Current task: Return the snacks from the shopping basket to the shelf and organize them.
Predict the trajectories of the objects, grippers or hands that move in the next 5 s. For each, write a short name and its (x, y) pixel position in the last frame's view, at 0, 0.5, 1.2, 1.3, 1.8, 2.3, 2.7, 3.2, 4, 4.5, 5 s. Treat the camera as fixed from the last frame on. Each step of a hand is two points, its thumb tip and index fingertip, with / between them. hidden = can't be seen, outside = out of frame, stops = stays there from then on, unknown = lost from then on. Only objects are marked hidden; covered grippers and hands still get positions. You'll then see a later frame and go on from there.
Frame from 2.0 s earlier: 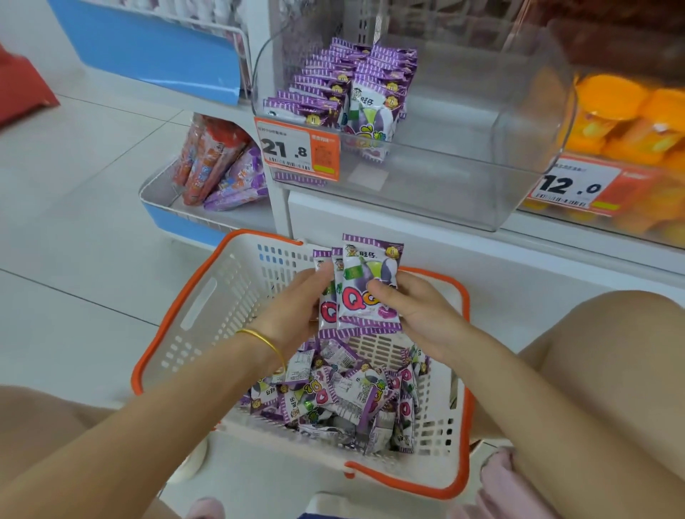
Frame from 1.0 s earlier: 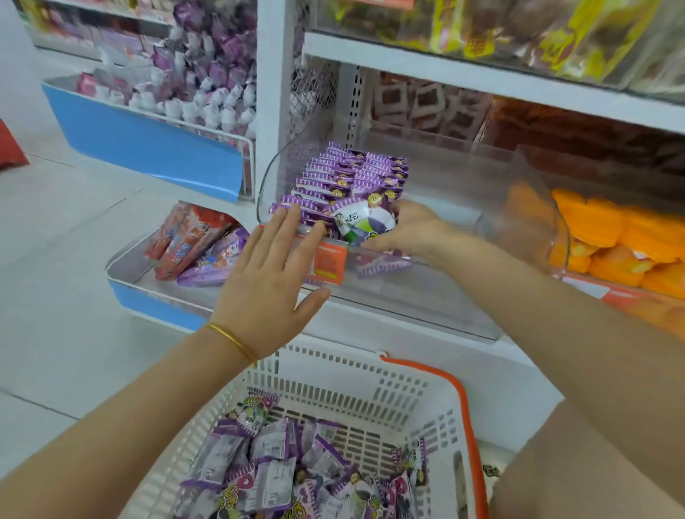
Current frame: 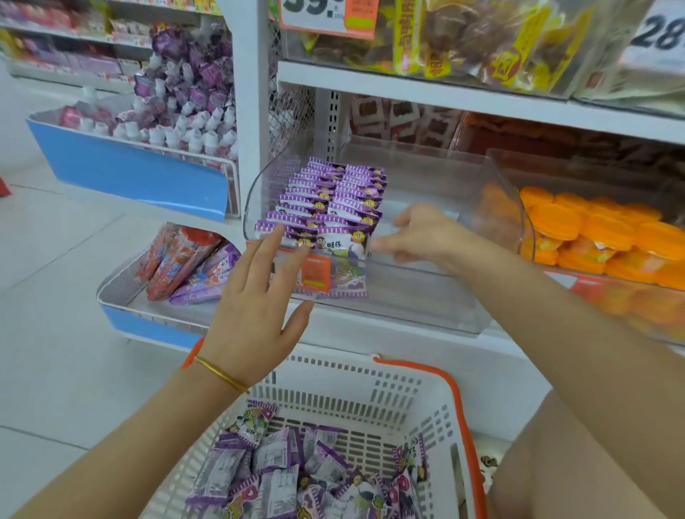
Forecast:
purple QQ candy packet: hidden hidden hidden hidden (342, 484) (295, 431) (281, 398) (298, 396) (254, 383) (290, 390) hidden
purple QQ candy packet: hidden hidden hidden hidden (387, 493) (357, 398) (332, 400) (338, 441) (293, 393) (309, 391) hidden
purple QQ candy packet: hidden hidden hidden hidden (412, 462) (375, 425) (362, 457) (391, 462) (385, 405) (342, 395) (375, 335)
left hand: (309, 294)/(302, 248) (313, 436)/(315, 409) (309, 449)/(307, 428) (312, 449)/(309, 426) (354, 473)/(345, 417) (299, 423)/(282, 418) (322, 407)/(297, 397) (321, 402)/(317, 392) (296, 386)/(272, 384) (319, 372)/(301, 376) (376, 304)/(361, 324)
right hand: (367, 246)/(378, 234) (379, 475)/(393, 460) (381, 489)/(389, 484) (380, 476)/(388, 471) (360, 444)/(364, 437) (377, 386)/(379, 396) (355, 404)/(364, 425) (345, 414)/(360, 434) (398, 391)/(384, 370) (352, 407)/(353, 393) (364, 362)/(366, 325)

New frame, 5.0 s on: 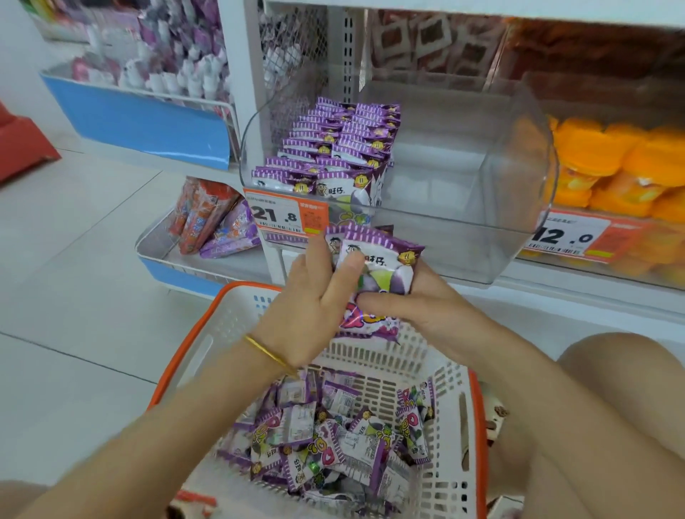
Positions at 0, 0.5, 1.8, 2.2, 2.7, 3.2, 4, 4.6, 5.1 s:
purple QQ candy packet: (371, 280) (411, 147) (355, 209) (352, 213) (350, 218) stops
pair of purple QQ candy packets: hidden hidden hidden hidden (424, 413) (409, 423) (358, 379) (327, 369) (317, 380)
left hand: (361, 245)/(351, 267) (341, 181)/(341, 171) (345, 153)/(357, 145) (350, 171)/(348, 155) (351, 270)/(352, 248) (333, 381)/(339, 360) (354, 367)/(334, 347) (316, 359)/(293, 348) (324, 381)/(309, 361)
right hand: (355, 305)/(356, 268) (396, 172)/(392, 132) (363, 181)/(358, 204) (355, 182)/(353, 204) (403, 267)/(390, 262) (400, 422)/(413, 379) (352, 378)/(364, 337) (334, 384)/(337, 330) (349, 334)/(347, 340)

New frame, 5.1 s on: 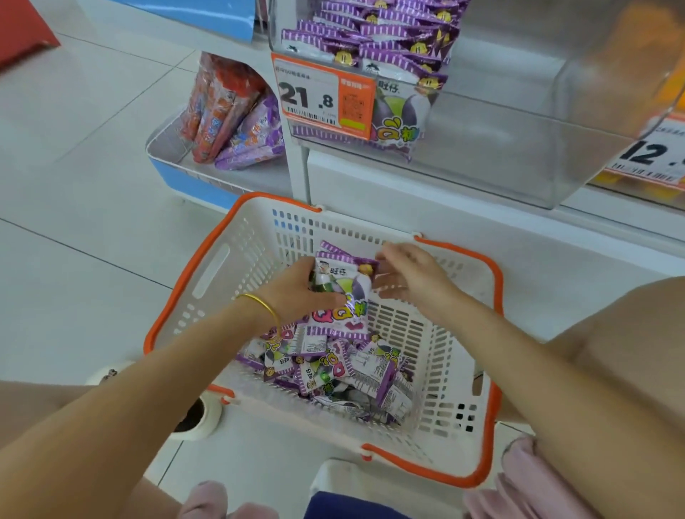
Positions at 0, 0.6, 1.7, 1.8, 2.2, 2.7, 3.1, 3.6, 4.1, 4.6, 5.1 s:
pair of purple QQ candy packets: (341, 294) (325, 291) (324, 261) (327, 258) (339, 266) (338, 234) hidden hidden hidden hidden hidden
purple QQ candy packet: (362, 369) (383, 338) (376, 256) (388, 251) (402, 276) (373, 276) (464, 144) (508, 13) (483, 26) (478, 38) (478, 38)
purple QQ candy packet: hidden hidden hidden hidden hidden hidden (396, 332) (396, 332) (396, 332) (396, 332) (378, 341)
left hand: (347, 297)/(332, 278) (323, 287)/(317, 279) (326, 244)/(327, 245) (324, 241)/(325, 248) (332, 241)/(331, 237) (387, 258)/(353, 234) (412, 103)/(438, 134) (435, 25)/(438, 1) (441, 20)/outside (340, 237)/(341, 216) (300, 306)/(309, 285)
right hand: (377, 254)/(374, 260) (394, 339)/(398, 328) (369, 273)/(377, 259) (385, 263)/(395, 238) (397, 253)/(403, 238) (396, 212)/(397, 205) (428, 181)/(425, 127) (479, 23)/(510, 28) (450, 57)/(481, 51) (387, 230)/(382, 226) (378, 349)/(390, 327)

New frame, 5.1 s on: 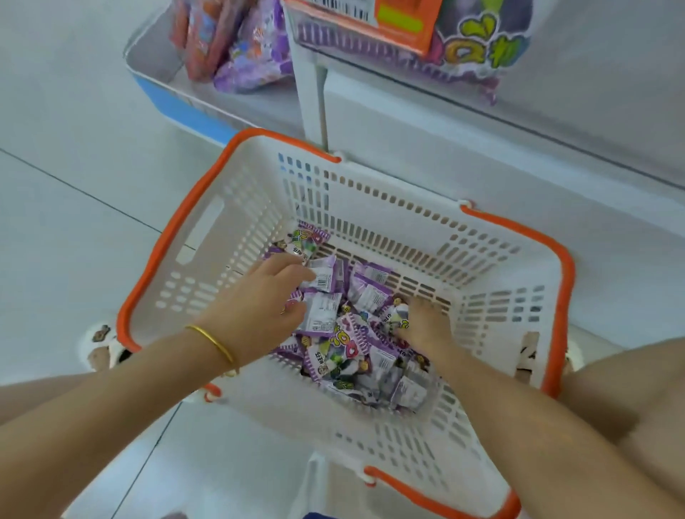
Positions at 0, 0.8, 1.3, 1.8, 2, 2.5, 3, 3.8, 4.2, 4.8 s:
purple QQ candy packet: (396, 319) (402, 264) (465, 344) (435, 296) (435, 315) (346, 296) (265, 262) (323, 273) (312, 288) hidden
purple QQ candy packet: hidden (357, 275) (348, 240) (341, 249) (349, 263) (343, 238) (262, 230) hidden hidden hidden
purple QQ candy packet: hidden hidden hidden hidden hidden hidden (354, 276) (360, 290) (365, 303) (399, 301)
left hand: (304, 294)/(318, 264) (358, 297)/(356, 236) (341, 244)/(342, 248) (335, 260)/(342, 236) (332, 252)/(325, 252) (356, 247)/(329, 251) (260, 241)/(263, 254) (319, 246)/(290, 249) (321, 237)/(307, 238) (361, 230)/(372, 202)
right hand: (395, 327)/(412, 302) (393, 258)/(388, 250) (468, 322)/(408, 245) (426, 265)/(410, 232) (437, 263)/(415, 243) (370, 252)/(338, 258) (371, 298)/(354, 260) (354, 259)/(347, 249) (366, 297)/(365, 255) (366, 318)/(367, 250)

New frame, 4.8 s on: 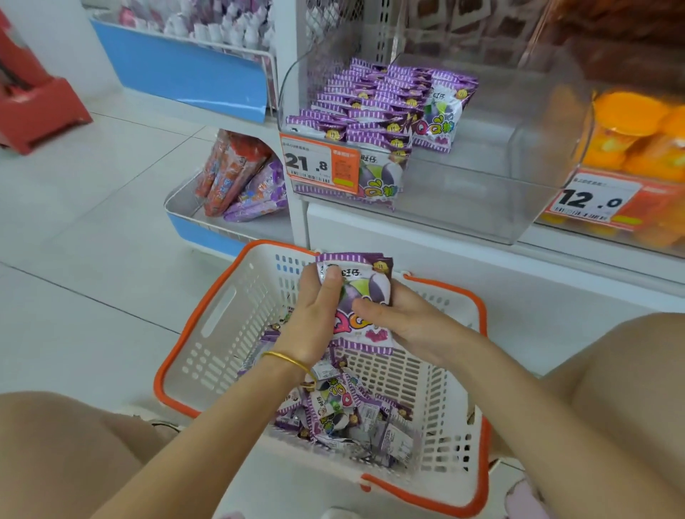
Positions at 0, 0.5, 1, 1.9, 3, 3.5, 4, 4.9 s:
purple QQ candy packet: (359, 302) (488, 83) (439, 130) stops
purple QQ candy packet: hidden hidden hidden hidden (318, 343) (330, 298) (308, 282) (319, 279)
purple QQ candy packet: hidden hidden hidden (333, 399) (364, 342) (373, 289) (354, 286) (365, 263)
purple QQ candy packet: hidden hidden hidden hidden (373, 381) (384, 349) (412, 337) (399, 340)
left hand: (334, 265)/(339, 258) (403, 93)/(388, 83) (391, 124)/(388, 116) (300, 322)/(299, 312) (319, 343)/(311, 332) (327, 297)/(323, 299) (329, 297)/(322, 276) (330, 312)/(329, 274)
right hand: (341, 305)/(339, 280) (447, 85)/(468, 80) (422, 137)/(458, 118) (349, 374)/(369, 397) (376, 334)/(380, 335) (373, 287)/(371, 290) (373, 274)/(376, 263) (369, 283)/(369, 289)

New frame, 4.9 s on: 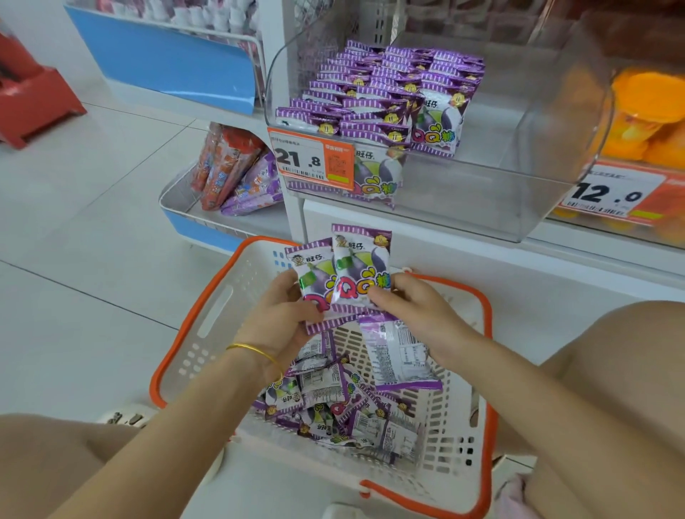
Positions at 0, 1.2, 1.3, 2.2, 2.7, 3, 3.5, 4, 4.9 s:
purple QQ candy packet: (315, 282) (335, 271) (325, 270) hidden hidden hidden hidden hidden hidden
purple QQ candy packet: (361, 268) (351, 311) (348, 308) hidden hidden hidden hidden hidden hidden
purple QQ candy packet: (398, 349) (398, 312) (404, 302) (386, 255) (444, 126) (432, 134) (436, 123) hidden hidden
purple QQ candy packet: hidden hidden hidden hidden hidden hidden (314, 326) (313, 339) (299, 317)
left hand: (326, 318)/(325, 276) (357, 298)/(348, 287) (354, 294)/(340, 285) (383, 230)/(369, 222) (392, 126)/(371, 120) (392, 126)/(376, 122) (302, 230)/(310, 215) (309, 375)/(303, 337) (278, 305)/(303, 315)
right hand: (366, 287)/(367, 293) (376, 273)/(382, 271) (388, 263)/(392, 267) (369, 257)/(369, 227) (421, 137)/(438, 129) (413, 146)/(435, 146) (404, 193)/(403, 176) (330, 342)/(334, 329) (316, 341)/(319, 335)

